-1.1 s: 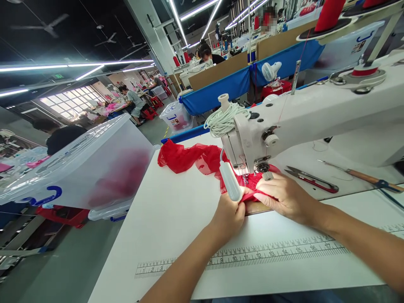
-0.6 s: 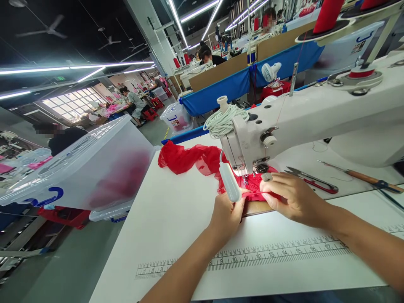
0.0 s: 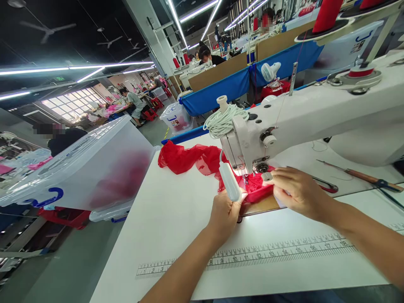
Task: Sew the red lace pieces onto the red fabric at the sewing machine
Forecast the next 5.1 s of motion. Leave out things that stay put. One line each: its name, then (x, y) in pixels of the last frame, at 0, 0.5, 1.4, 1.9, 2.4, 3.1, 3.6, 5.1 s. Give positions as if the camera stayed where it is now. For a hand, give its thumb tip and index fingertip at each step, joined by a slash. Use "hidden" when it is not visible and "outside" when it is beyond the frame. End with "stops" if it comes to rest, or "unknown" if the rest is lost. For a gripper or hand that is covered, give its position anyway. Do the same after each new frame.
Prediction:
left hand: (244, 193)/(244, 209) (258, 203)/(248, 209) (252, 197)/(249, 215) (268, 222)/(257, 201) (272, 236)/(256, 202) (271, 236)/(256, 201) (271, 233)/(254, 195) (268, 218)/(252, 196)
right hand: (275, 183)/(268, 192) (268, 186)/(259, 190) (265, 196)/(262, 197) (274, 197)/(274, 210) (281, 199)/(267, 204) (283, 197)/(269, 204) (278, 191)/(266, 199) (267, 191)/(258, 195)

